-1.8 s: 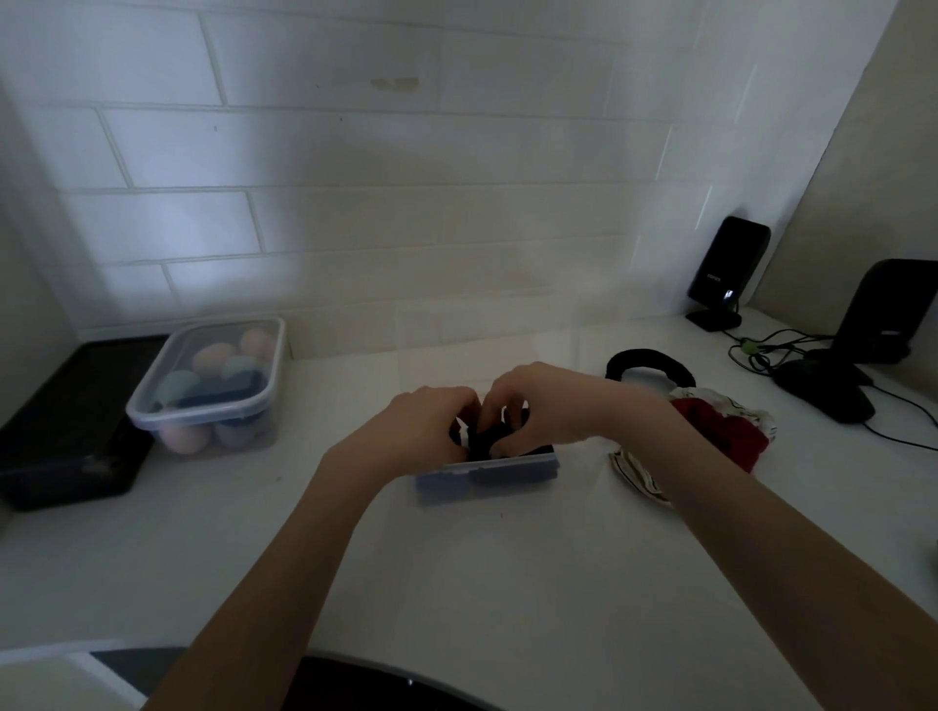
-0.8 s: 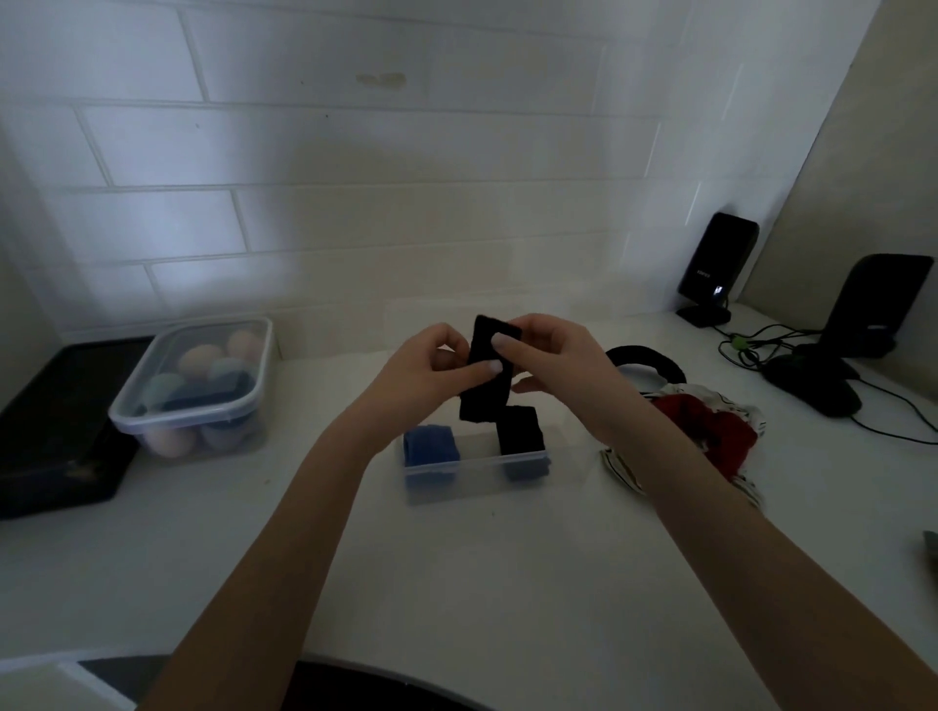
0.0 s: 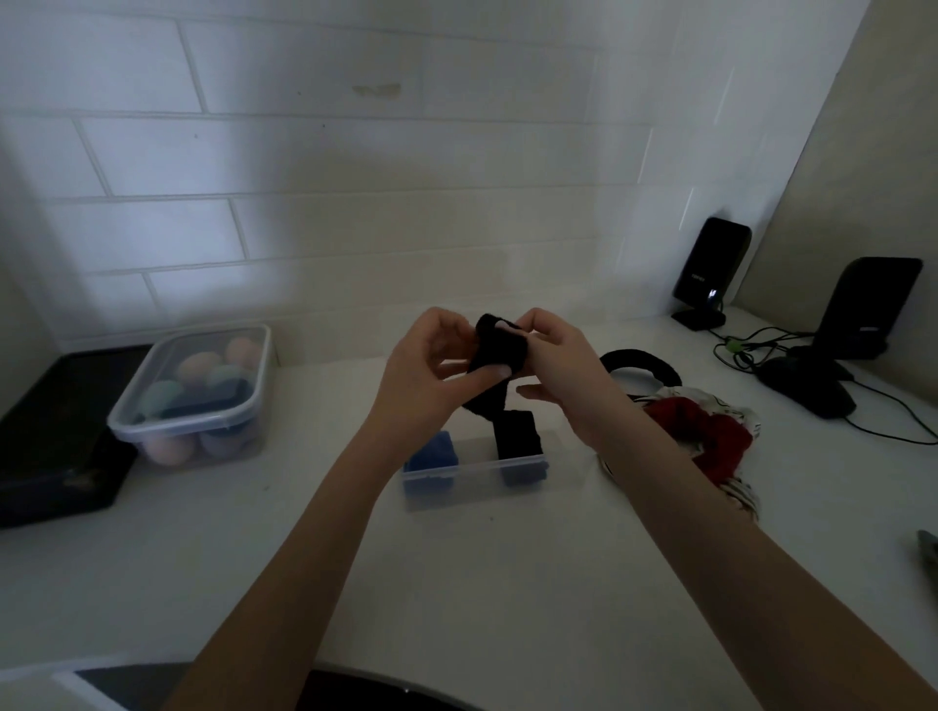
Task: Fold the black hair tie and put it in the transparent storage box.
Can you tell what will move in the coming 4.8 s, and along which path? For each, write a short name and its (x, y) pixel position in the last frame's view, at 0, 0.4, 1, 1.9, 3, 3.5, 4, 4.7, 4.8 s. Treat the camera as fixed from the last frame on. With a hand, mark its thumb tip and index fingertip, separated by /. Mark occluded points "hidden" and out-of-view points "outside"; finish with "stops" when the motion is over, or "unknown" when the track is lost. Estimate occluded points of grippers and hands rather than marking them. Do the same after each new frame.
black hair tie: (494, 364) (492, 356) (478, 352) (469, 368) (464, 359) (482, 381) (479, 426) (460, 459) (460, 459)
left hand: (500, 368)/(475, 337) (502, 369)/(463, 324) (486, 348)/(499, 350) (463, 336)/(483, 324) (449, 343)/(483, 334) (487, 385)/(484, 350) (469, 387)/(457, 380) (455, 422)/(459, 427) (461, 430)/(460, 438)
right hand: (499, 328)/(513, 342) (515, 294)/(523, 313) (494, 296)/(500, 297) (460, 408)/(471, 368) (465, 404)/(465, 362) (482, 356)/(487, 338) (458, 400)/(459, 389) (467, 431)/(477, 432) (465, 431)/(475, 431)

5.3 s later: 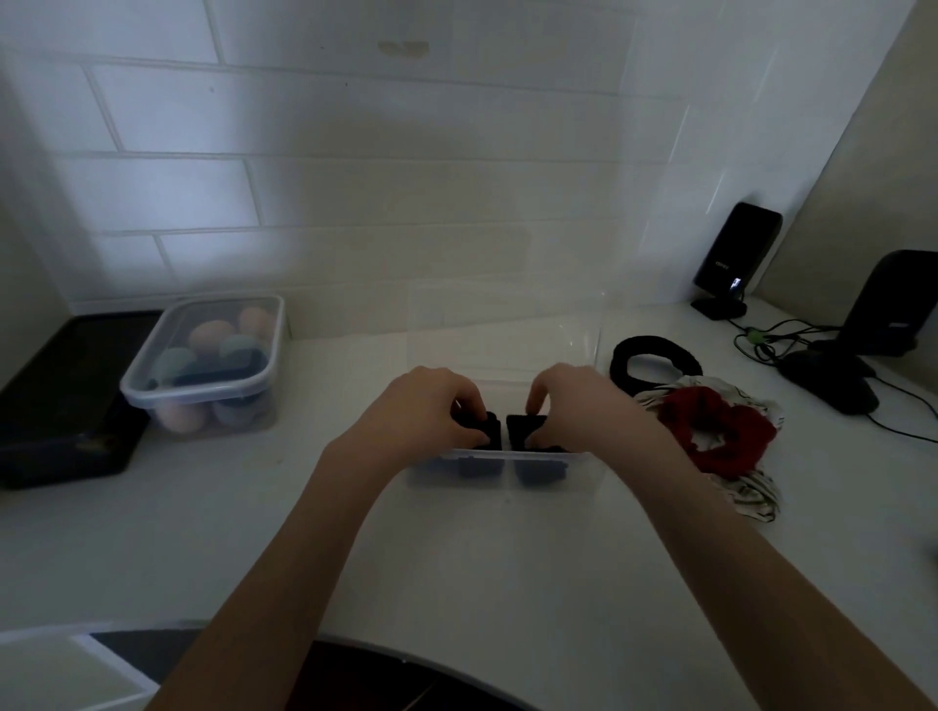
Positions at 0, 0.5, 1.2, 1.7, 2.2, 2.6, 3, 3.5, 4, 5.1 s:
black hair tie: (655, 364) (655, 364) (655, 364) (655, 362) (622, 301) (530, 334) (511, 363) (503, 414) (508, 411) (528, 404)
left hand: (485, 437)/(488, 417) (487, 436)/(493, 424) (501, 394)/(497, 402) (517, 366)/(519, 374) (571, 370)/(542, 302) (564, 353)/(543, 314) (511, 333)/(511, 329) (503, 316)/(511, 331) (509, 366)/(549, 339) (546, 341)/(537, 347)
right hand: (524, 440)/(531, 414) (519, 437)/(535, 418) (528, 390)/(536, 396) (622, 385)/(630, 372) (602, 260)/(606, 274) (539, 313)/(520, 275) (522, 321)/(543, 308) (518, 369)/(523, 338) (553, 364)/(533, 378) (561, 354)/(555, 348)

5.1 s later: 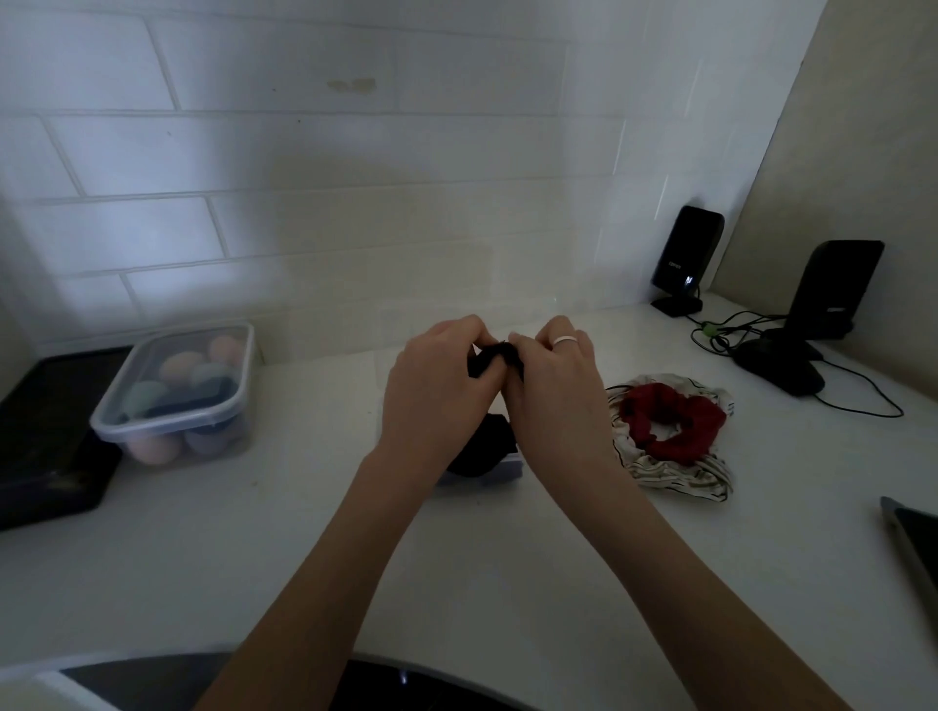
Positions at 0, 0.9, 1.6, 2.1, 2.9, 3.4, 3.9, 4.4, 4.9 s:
black hair tie: (488, 408) (498, 395) (487, 380) (519, 381) (547, 365) (556, 362) (554, 363) (530, 385) (539, 384)
left hand: (499, 347)/(492, 354) (457, 342)/(464, 321) (470, 330)/(491, 330) (504, 321)/(528, 373) (556, 372)/(559, 379) (560, 400)/(536, 377) (574, 379)/(524, 317) (545, 372)/(554, 363) (567, 382)/(570, 366)
right hand: (516, 358)/(512, 354) (531, 369)/(538, 346) (496, 385)/(498, 328) (522, 329)/(509, 321) (542, 305)/(538, 311) (556, 300)/(551, 307) (560, 303)/(548, 307) (538, 328)/(546, 323) (540, 322)/(545, 328)

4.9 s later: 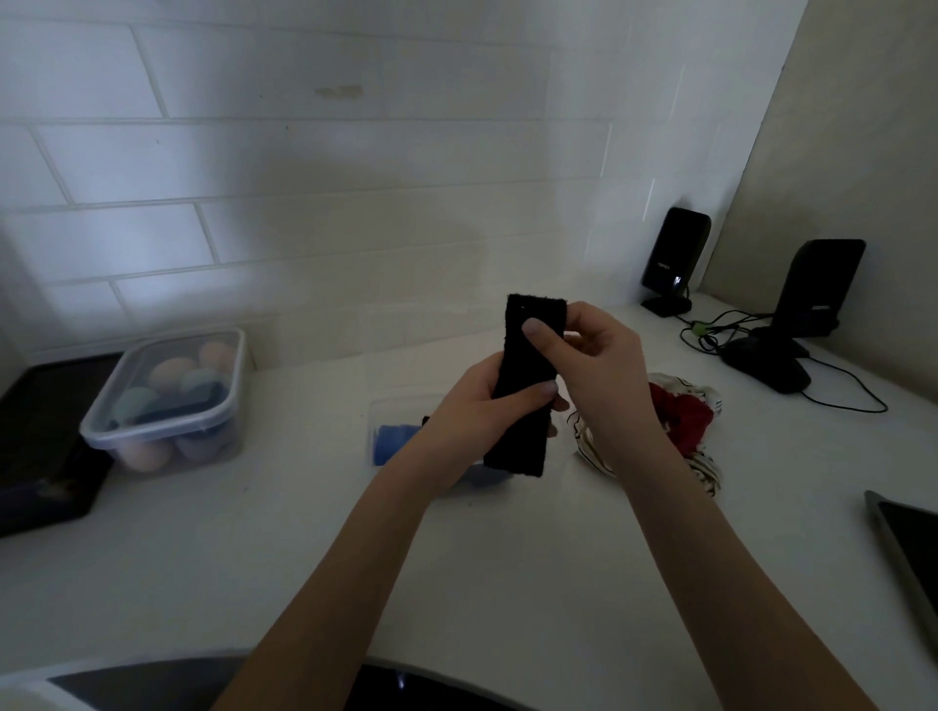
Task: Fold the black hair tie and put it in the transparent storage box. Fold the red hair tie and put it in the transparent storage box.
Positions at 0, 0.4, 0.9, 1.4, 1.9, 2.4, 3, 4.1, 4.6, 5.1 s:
black hair tie: (526, 384) (517, 375) (486, 377) (523, 368) (520, 426) (530, 433) stops
red scrunchie hair tie: (679, 419) (679, 419) (679, 419) (679, 419) (679, 419) (679, 419) (679, 419) (679, 419) (642, 400) (605, 377)
left hand: (554, 382)/(557, 367) (523, 363)/(539, 377) (487, 364)/(507, 350) (466, 375)/(492, 377) (469, 419)/(498, 420) (471, 417)/(514, 415) (470, 422)/(513, 439) (472, 403)/(513, 410) (501, 401)/(538, 408) (551, 352)/(563, 348)
right hand: (527, 324)/(532, 329) (526, 330)/(539, 295) (504, 401)/(493, 376) (530, 383)/(524, 358) (520, 424)/(518, 408) (531, 412)/(526, 407) (526, 441)/(519, 422) (600, 419)/(611, 431) (623, 399)/(637, 402) (590, 312)/(577, 327)

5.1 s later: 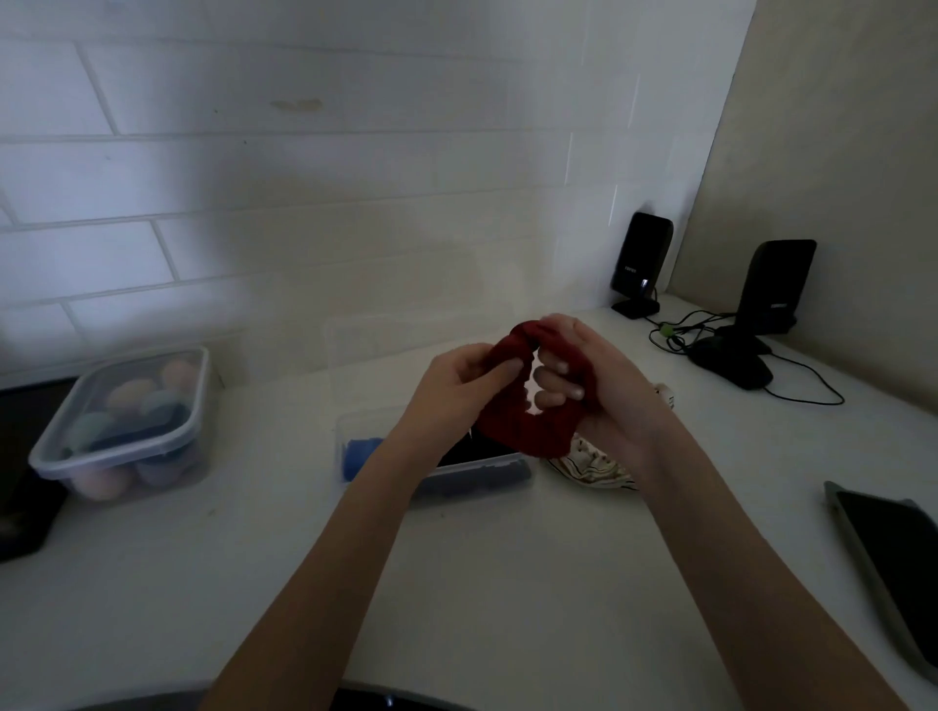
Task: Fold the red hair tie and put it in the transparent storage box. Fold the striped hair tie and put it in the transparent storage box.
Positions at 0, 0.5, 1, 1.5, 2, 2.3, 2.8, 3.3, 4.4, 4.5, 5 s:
red scrunchie hair tie: (535, 390) (504, 339) (455, 344) (423, 351) (394, 427) (393, 427) (386, 443) (401, 439) (423, 442) stops
striped cream hair tie: (605, 446) (605, 446) (605, 446) (605, 446) (605, 446) (605, 446) (605, 446) (605, 446) (539, 337) (533, 326) (484, 374)
left hand: (516, 360)/(528, 355) (522, 349)/(531, 365) (443, 344)/(450, 343) (426, 347)/(424, 334) (402, 398)/(379, 426) (395, 415)/(387, 405) (369, 428)/(395, 427) (388, 416)/(407, 414) (517, 348)/(520, 342) (495, 335)/(510, 346) (490, 372)/(483, 311)
right hand: (553, 319)/(540, 334) (509, 298)/(507, 290) (484, 322)/(476, 307) (449, 363)/(443, 339) (413, 406)/(429, 425) (424, 418)/(425, 398) (427, 444)/(392, 436) (483, 370)/(488, 372) (547, 259)/(534, 260) (553, 281)/(549, 245) (512, 359)/(489, 346)

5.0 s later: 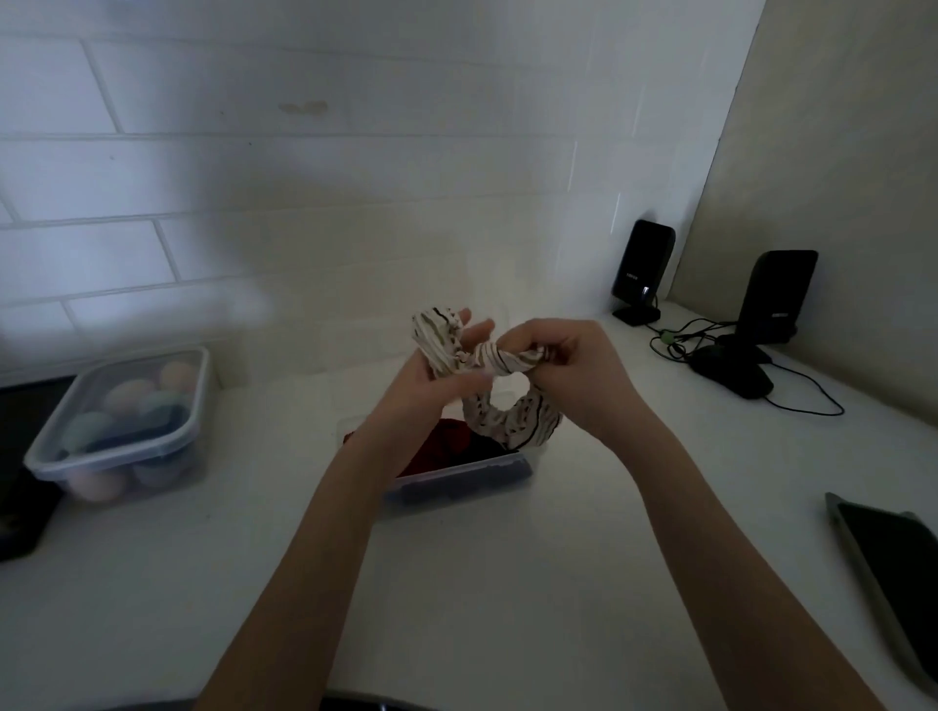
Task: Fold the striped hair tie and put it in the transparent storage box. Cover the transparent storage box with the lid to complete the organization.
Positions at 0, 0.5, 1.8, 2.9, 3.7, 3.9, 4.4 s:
red scrunchie hair tie: (437, 447) (437, 447) (437, 447) (437, 447) (378, 449) (385, 450) (374, 453)
striped cream hair tie: (488, 381) (493, 400) (468, 415) (465, 428) (456, 432) (453, 438) (461, 430)
left hand: (493, 378)/(487, 318) (516, 379)/(511, 361) (452, 407)/(443, 373) (412, 443)/(427, 402) (370, 445)/(372, 425) (379, 449)/(382, 439) (274, 346)/(362, 355)
right hand: (515, 366)/(493, 353) (502, 358)/(474, 316) (488, 396)/(481, 383) (470, 441)/(450, 395) (480, 431)/(469, 415) (476, 440)/(453, 435) (514, 313)/(483, 326)

